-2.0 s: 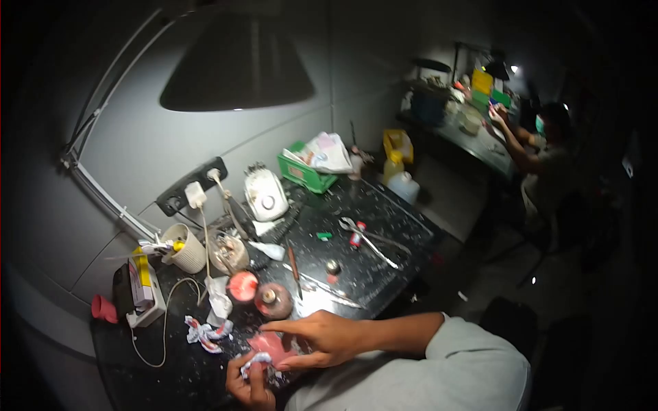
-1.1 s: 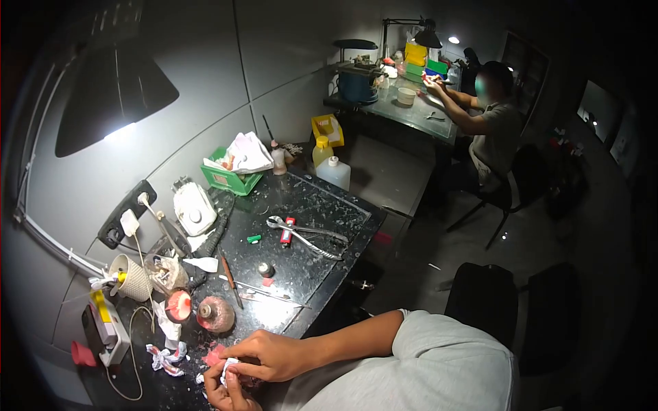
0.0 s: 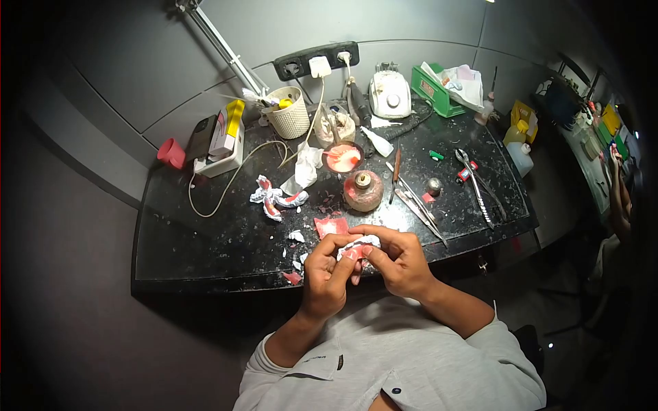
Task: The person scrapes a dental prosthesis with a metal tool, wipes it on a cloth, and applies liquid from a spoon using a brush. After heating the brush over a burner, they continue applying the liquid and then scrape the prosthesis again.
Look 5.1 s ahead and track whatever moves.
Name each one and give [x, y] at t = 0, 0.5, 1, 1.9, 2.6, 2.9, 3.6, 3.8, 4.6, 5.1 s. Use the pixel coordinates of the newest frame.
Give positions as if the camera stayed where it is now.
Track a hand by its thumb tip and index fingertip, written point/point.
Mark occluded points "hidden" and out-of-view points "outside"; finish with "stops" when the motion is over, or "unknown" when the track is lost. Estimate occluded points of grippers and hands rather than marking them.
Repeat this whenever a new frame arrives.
pink and white dental prosthesis: [358, 248] [360, 245] [348, 253] [352, 270] [355, 267] [349, 269] [350, 261] [350, 260] [348, 265] [352, 241]
left hand: [351, 250]/[359, 238] [350, 246]/[360, 235] [341, 247]/[349, 241] [370, 279]/[354, 256] [363, 281]/[350, 257] [365, 281]/[352, 253] [357, 270]/[344, 249] [355, 269]/[343, 250] [352, 278]/[346, 252] [347, 250]/[340, 230]
right hand: [364, 247]/[353, 229] [368, 243]/[356, 230] [370, 256]/[363, 243] [369, 265]/[372, 255] [368, 269]/[367, 256] [369, 270]/[370, 257] [369, 265]/[366, 255] [369, 267]/[365, 256] [378, 264]/[361, 259] [368, 247]/[357, 221]

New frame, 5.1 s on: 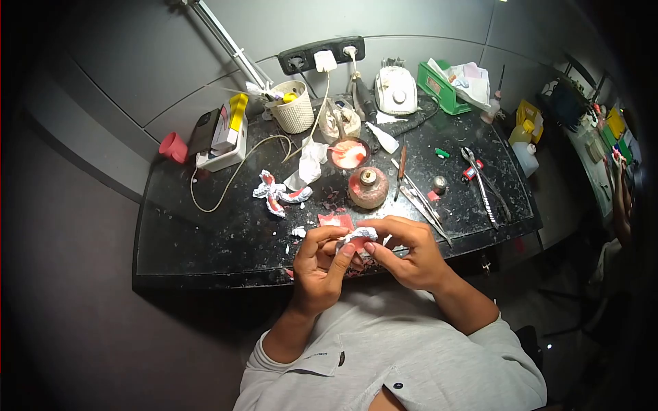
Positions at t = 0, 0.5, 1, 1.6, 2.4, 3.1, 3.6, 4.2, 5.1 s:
pink and white dental prosthesis: [357, 239] [357, 248] [349, 241] [337, 232] [321, 213] [327, 216] [338, 221] stops
flat metal scraping tool: [422, 210] [422, 210] [422, 210] [422, 210] [422, 210] [426, 208] [446, 178] [388, 248] [390, 252]
left hand: [351, 248]/[345, 228] [354, 246]/[356, 220] [350, 245]/[341, 222] [331, 230]/[330, 219] [314, 214]/[312, 206] [331, 218]/[325, 204] [343, 224]/[335, 214] stops
right hand: [373, 246]/[363, 219] [371, 242]/[363, 226] [367, 247]/[361, 230] [428, 340]/[426, 304] [444, 227]/[444, 215] [453, 215]/[452, 212] [431, 194]/[429, 194] [359, 233]/[358, 215] [364, 235]/[362, 220]

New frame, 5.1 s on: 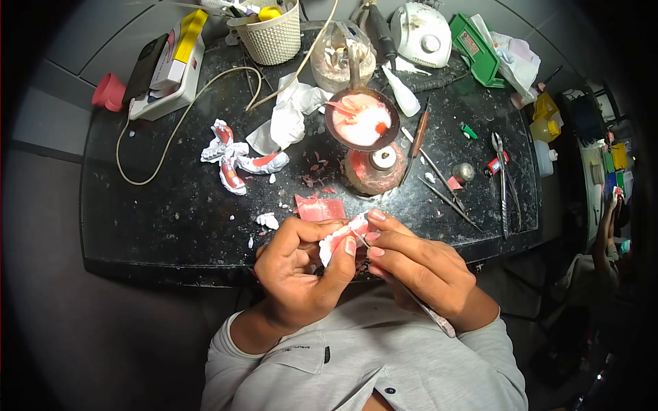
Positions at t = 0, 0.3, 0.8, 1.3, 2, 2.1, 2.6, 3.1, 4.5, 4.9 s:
pink and white dental prosthesis: [342, 238] [341, 237] [343, 237] [344, 237] [354, 238] [355, 238] [356, 232] [356, 230] [361, 227] [360, 227]
flat metal scraping tool: [409, 292] [411, 291] [421, 287] [421, 281] [417, 293] [417, 293] [407, 303] [407, 295] [401, 305] [405, 300]
left hand: [346, 244]/[335, 230] [343, 242]/[335, 227] [339, 237]/[336, 226] [344, 235]/[342, 228] [355, 243]/[351, 228] [356, 245]/[353, 228] [354, 241]/[352, 224] [353, 238]/[348, 224] [355, 237]/[354, 209] [357, 239]/[354, 210]
right hand: [374, 261]/[377, 244] [375, 267]/[376, 245] [383, 259]/[380, 247] [386, 251]/[384, 243] [373, 266]/[381, 243] [376, 262]/[384, 242] [370, 263]/[377, 250] [372, 263]/[379, 244] [361, 270]/[372, 250] [364, 265]/[371, 248]

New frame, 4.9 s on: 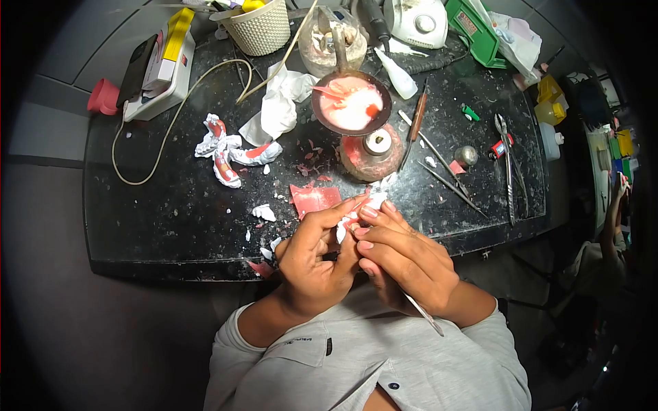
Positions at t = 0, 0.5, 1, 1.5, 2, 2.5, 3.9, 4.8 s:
pink and white dental prosthesis: [356, 216] [356, 215] [355, 215] [353, 217] [351, 221] [354, 216] [345, 222] [349, 255]
flat metal scraping tool: [404, 293] [411, 287] [406, 279] [404, 277] [414, 273] [403, 280] [411, 276] [455, 278]
right hand: [359, 256]/[366, 238] [365, 252]/[371, 236] [370, 252]/[372, 230] [368, 251]/[370, 232] [372, 247]/[375, 226] [365, 244]/[370, 230] [374, 242]/[377, 230] [406, 259]/[409, 246]

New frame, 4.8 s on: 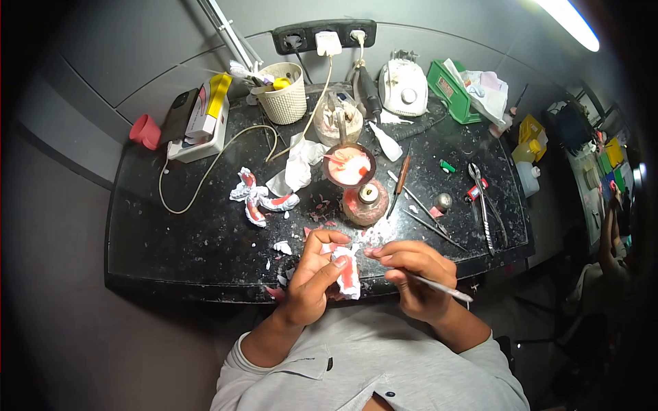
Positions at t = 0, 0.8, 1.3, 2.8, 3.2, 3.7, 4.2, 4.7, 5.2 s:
flat metal scraping tool: [424, 281] [410, 284] [409, 286] [399, 299] [398, 299] [399, 299] [403, 302] [397, 305] [403, 301]
left hand: [342, 255]/[342, 231] [337, 261]/[337, 230] [340, 261]/[332, 231] [340, 274]/[349, 254] [340, 274]/[349, 253] [341, 271]/[350, 246] [340, 268]/[347, 242] [334, 264]/[346, 237] [336, 255]/[349, 236]
right hand: [385, 268]/[388, 258] [370, 278]/[369, 261] [371, 270]/[369, 263] [359, 287]/[361, 275] [362, 283]/[360, 273] [364, 280]/[362, 272] [364, 282]/[364, 271] [363, 279]/[364, 267] [372, 271]/[370, 263]

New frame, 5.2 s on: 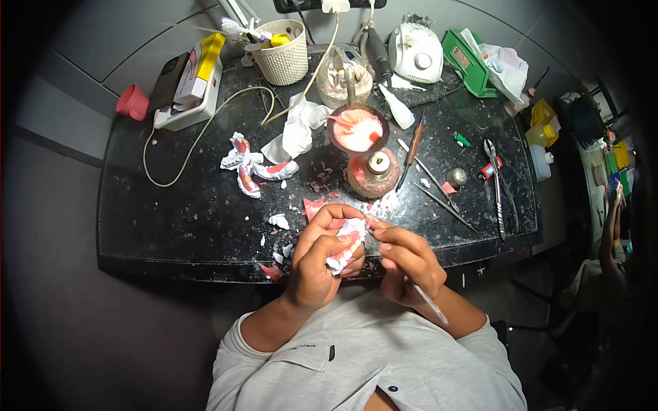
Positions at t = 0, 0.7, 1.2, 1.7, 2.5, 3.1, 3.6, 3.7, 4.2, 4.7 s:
pink and white dental prosthesis: [347, 246] [346, 232] [344, 232] [343, 232] [342, 229] [343, 231] [348, 236] [347, 237] [348, 244] [348, 249]
flat metal scraping tool: [416, 290] [428, 263] [415, 262] [414, 260] [419, 255] [416, 257] [423, 253] [423, 253] [426, 250] [423, 239]
left hand: [341, 233]/[355, 211] [343, 228]/[337, 205] [343, 228]/[334, 208] [343, 229]/[334, 211] [342, 225]/[332, 211] [341, 225]/[334, 211] [342, 228]/[341, 211] [341, 226]/[342, 211] [345, 233]/[349, 211] [346, 237]/[354, 214]

